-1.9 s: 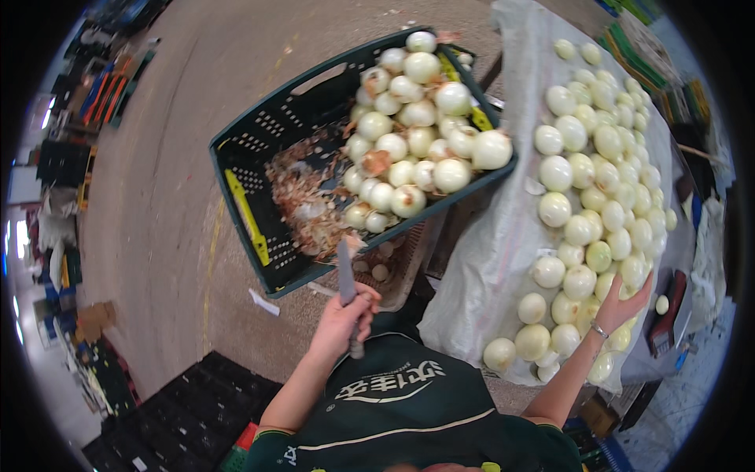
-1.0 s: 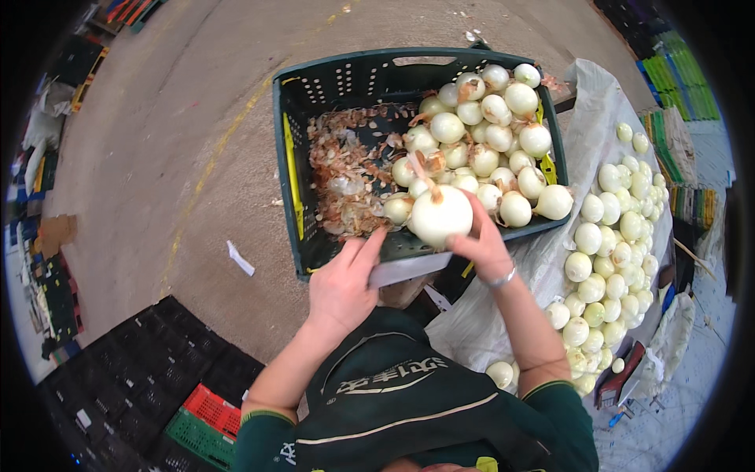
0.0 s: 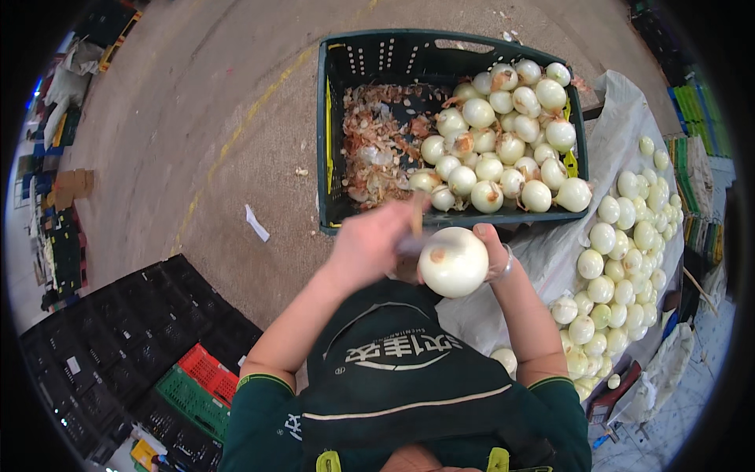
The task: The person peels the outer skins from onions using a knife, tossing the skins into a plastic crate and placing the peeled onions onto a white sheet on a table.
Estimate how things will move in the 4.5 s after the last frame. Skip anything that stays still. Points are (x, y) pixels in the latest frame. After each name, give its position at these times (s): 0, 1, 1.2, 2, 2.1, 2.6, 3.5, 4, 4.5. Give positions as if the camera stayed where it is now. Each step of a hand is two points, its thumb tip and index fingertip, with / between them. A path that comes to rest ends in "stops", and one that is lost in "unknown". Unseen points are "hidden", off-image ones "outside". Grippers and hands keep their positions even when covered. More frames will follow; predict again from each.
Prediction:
steel kitchen knife: (409, 245) (418, 253) (369, 218) (390, 241) (392, 251) (326, 229) (382, 218) (377, 212) (367, 216)
white onion with dry stem: (453, 262) (439, 240) (441, 230) (613, 356) hidden hidden hidden hidden hidden
large yellowish white onion: hidden hidden hidden hidden hidden (461, 145) (433, 219) (428, 213) (413, 223)
left hand: (393, 238)/(415, 202) (373, 232)/(386, 194) (356, 229)/(356, 195) (406, 251)/(407, 252) (410, 256)/(411, 255) (344, 232)/(350, 229) (352, 219)/(363, 180) (380, 195)/(402, 214) (392, 228)/(398, 209)
right hand: (471, 228)/(418, 240) (422, 273)/(447, 208) (425, 271)/(455, 208) (605, 346)/(625, 351) (593, 316)/(616, 312) (449, 155)/(459, 136) (443, 257)/(444, 182) (449, 240)/(430, 183) (436, 251)/(435, 191)

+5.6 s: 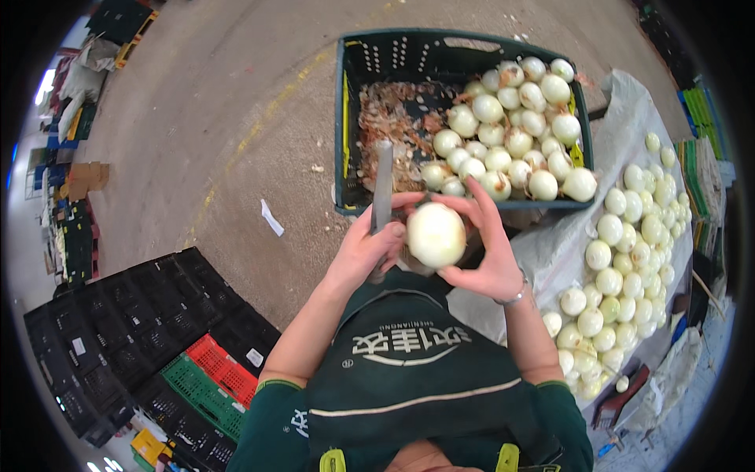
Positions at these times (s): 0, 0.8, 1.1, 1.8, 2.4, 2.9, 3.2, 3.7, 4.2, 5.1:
steel kitchen knife: (382, 198) (379, 260) (415, 327) (378, 348) (402, 336) (403, 361) (322, 275) (420, 354) (417, 366) (441, 325)
large yellowish white onion: (435, 235) (436, 269) (427, 335) (417, 365) (428, 355) (422, 361) (431, 344) (426, 334) (447, 308) (447, 313)
left hand: (401, 225)/(407, 200) (408, 274)/(422, 252) (408, 345)/(420, 316) (399, 381)/(399, 354) (405, 368)/(411, 347) (388, 378)/(390, 366) (338, 292)/(338, 280) (401, 367)/(408, 339) (405, 370)/(395, 356) (433, 339)/(428, 311)
right hand: (442, 272)/(468, 181) (448, 304)/(436, 225) (449, 353)/(411, 300) (440, 376)/(399, 338) (449, 375)/(410, 321) (441, 382)/(405, 332) (452, 370)/(416, 309) (429, 367)/(415, 304) (460, 320)/(439, 290) (474, 291)/(428, 305)

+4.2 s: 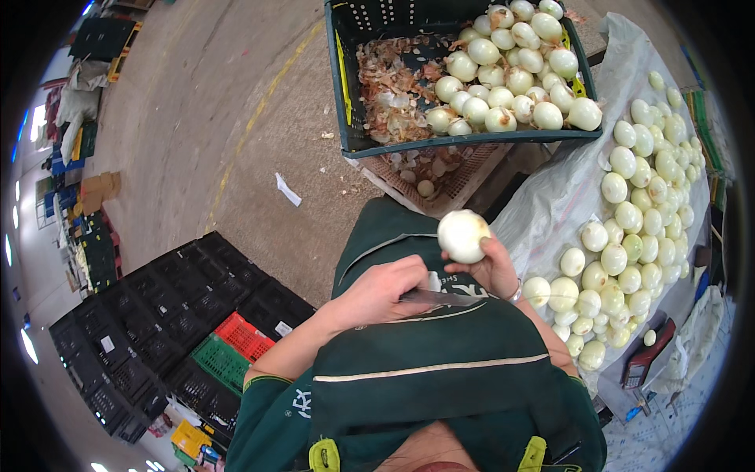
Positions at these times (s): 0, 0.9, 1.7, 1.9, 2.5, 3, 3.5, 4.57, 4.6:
steel kitchen knife: (436, 297) (456, 248) (370, 213) (365, 183) (450, 256) (429, 303) (401, 194) (396, 202) (410, 188)
large yellowish white onion: (464, 236) (464, 242) (487, 234) (490, 241) (470, 246) (466, 235) (434, 224) (471, 223) (469, 221)
left hand: (425, 303)/(413, 286) (451, 265)/(442, 233) (418, 233)/(402, 222) (386, 201)/(383, 178) (441, 266)/(441, 240) (421, 303)/(421, 289) (430, 243)/(429, 191) (410, 219)/(398, 205) (416, 217)/(406, 198)
right hand: (477, 245)/(453, 219) (489, 217)/(444, 235) (525, 206)/(456, 221) (530, 206)/(454, 237) (491, 201)/(431, 250) (495, 192)/(432, 226) (452, 265)/(450, 186) (466, 237)/(472, 196) (463, 239)/(472, 194)

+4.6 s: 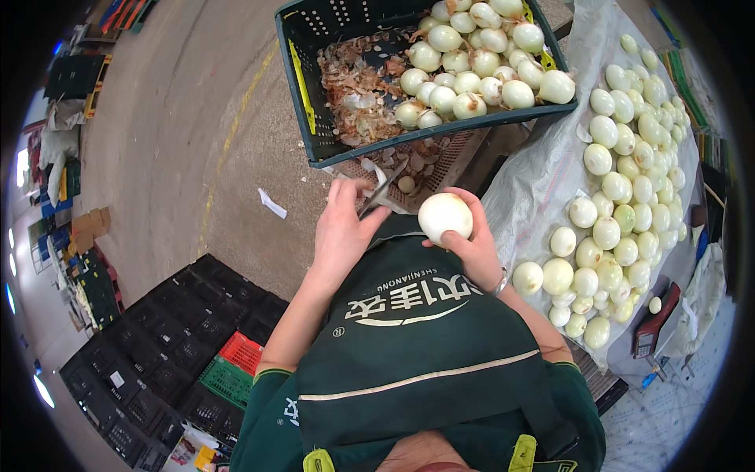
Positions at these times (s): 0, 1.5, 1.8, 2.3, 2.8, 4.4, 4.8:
steel kitchen knife: (380, 192) (461, 236) (367, 196) (430, 192) (416, 157) (391, 119) (328, 128)
large yellowish white onion: (445, 218) (466, 225) (486, 208) (471, 199) (517, 236) hidden hidden
white onion with brown root: hidden hidden hidden hidden hidden (403, 103) (417, 110)
left hand: (389, 221)/(377, 203) (454, 242)/(464, 223) (384, 209)/(384, 193) (398, 195)/(418, 154) (422, 182)/(421, 185) (354, 144)/(357, 102) (323, 146)/(324, 122)
right hand: (440, 238)/(446, 190) (485, 216)/(455, 208) (518, 200)/(468, 188) (492, 223)/(479, 168) (521, 256)/(533, 215) (395, 110)/(403, 88) (404, 133)/(413, 79)

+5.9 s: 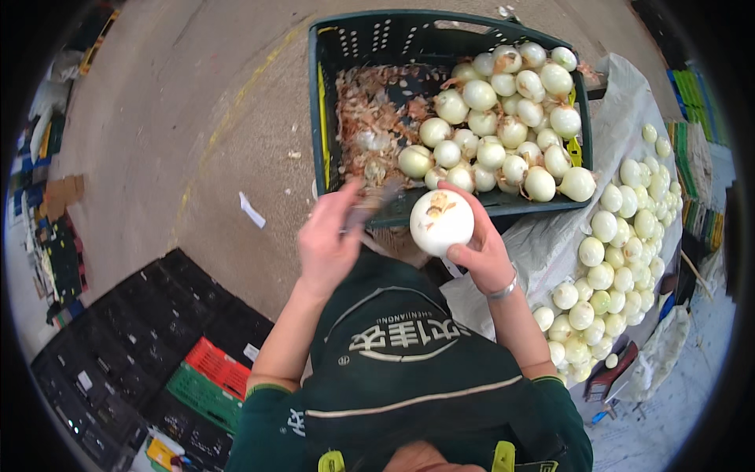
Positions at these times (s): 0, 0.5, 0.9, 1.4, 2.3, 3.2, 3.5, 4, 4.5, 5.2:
steel kitchen knife: (372, 205) (349, 180) (454, 255) (418, 277) (394, 274) (420, 238) (387, 213) (400, 201) (438, 256) (433, 247)
white onion with brown root: (441, 222) (447, 243) (455, 232) (459, 270) hidden hidden hidden hidden hidden hidden
white onion with loose brown skin: hidden hidden hidden hidden hidden (444, 207) (453, 235) (440, 222) (448, 237) (457, 236)
left hand: (349, 226)/(354, 190) (342, 216)/(347, 179) (395, 251)/(422, 208) (434, 269)/(441, 247) (394, 283)/(408, 295) (380, 243)/(397, 209) (367, 233)/(371, 199) (419, 233)/(404, 191) (385, 232)/(394, 196) (411, 245)/(424, 214)
right hand: (450, 261)/(445, 193) (435, 282)/(457, 202) (435, 274)/(472, 204) (449, 304)/(462, 242) (527, 222)/(531, 197) (444, 234)/(453, 171) (435, 265)/(472, 195) (443, 240)/(450, 193) (432, 274)/(457, 209) (449, 265)/(466, 208)

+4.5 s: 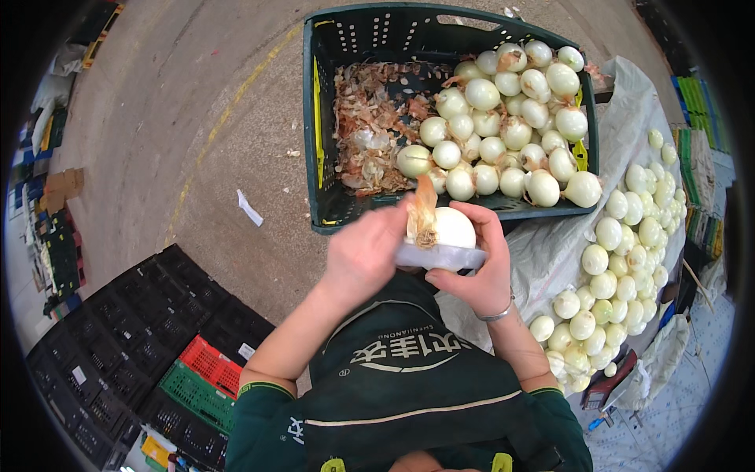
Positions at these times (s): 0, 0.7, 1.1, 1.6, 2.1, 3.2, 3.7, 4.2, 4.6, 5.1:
steel kitchen knife: (434, 256) (429, 246) (350, 229) (399, 244) (349, 241) (451, 251) (369, 219) (452, 242) (396, 218) (358, 194)
white onion with loose brown skin: (446, 236) (455, 235) (503, 268) hidden hidden hidden hidden hidden hidden hidden
white onion with thin stem: (460, 126) (460, 126) (460, 126) (460, 126) (464, 125) (461, 218) (469, 208) (446, 212) (451, 220) (449, 225)
left hand: (378, 229)/(389, 190) (406, 243)/(420, 210) (374, 242)/(381, 227) (409, 269)/(413, 264) (370, 256)/(377, 249) (405, 250)/(424, 208) (356, 241)/(353, 205) (405, 244)/(413, 201) (373, 218)/(370, 183) (389, 211)/(385, 199)
right hand: (427, 276)/(456, 207) (445, 267)/(466, 205) (490, 296)/(521, 253) (631, 326)/(640, 333) (461, 134)/(454, 121) (440, 246)/(475, 193) (456, 235)/(478, 194) (480, 214)/(438, 197) (485, 230)/(454, 199) (437, 249)/(462, 197)

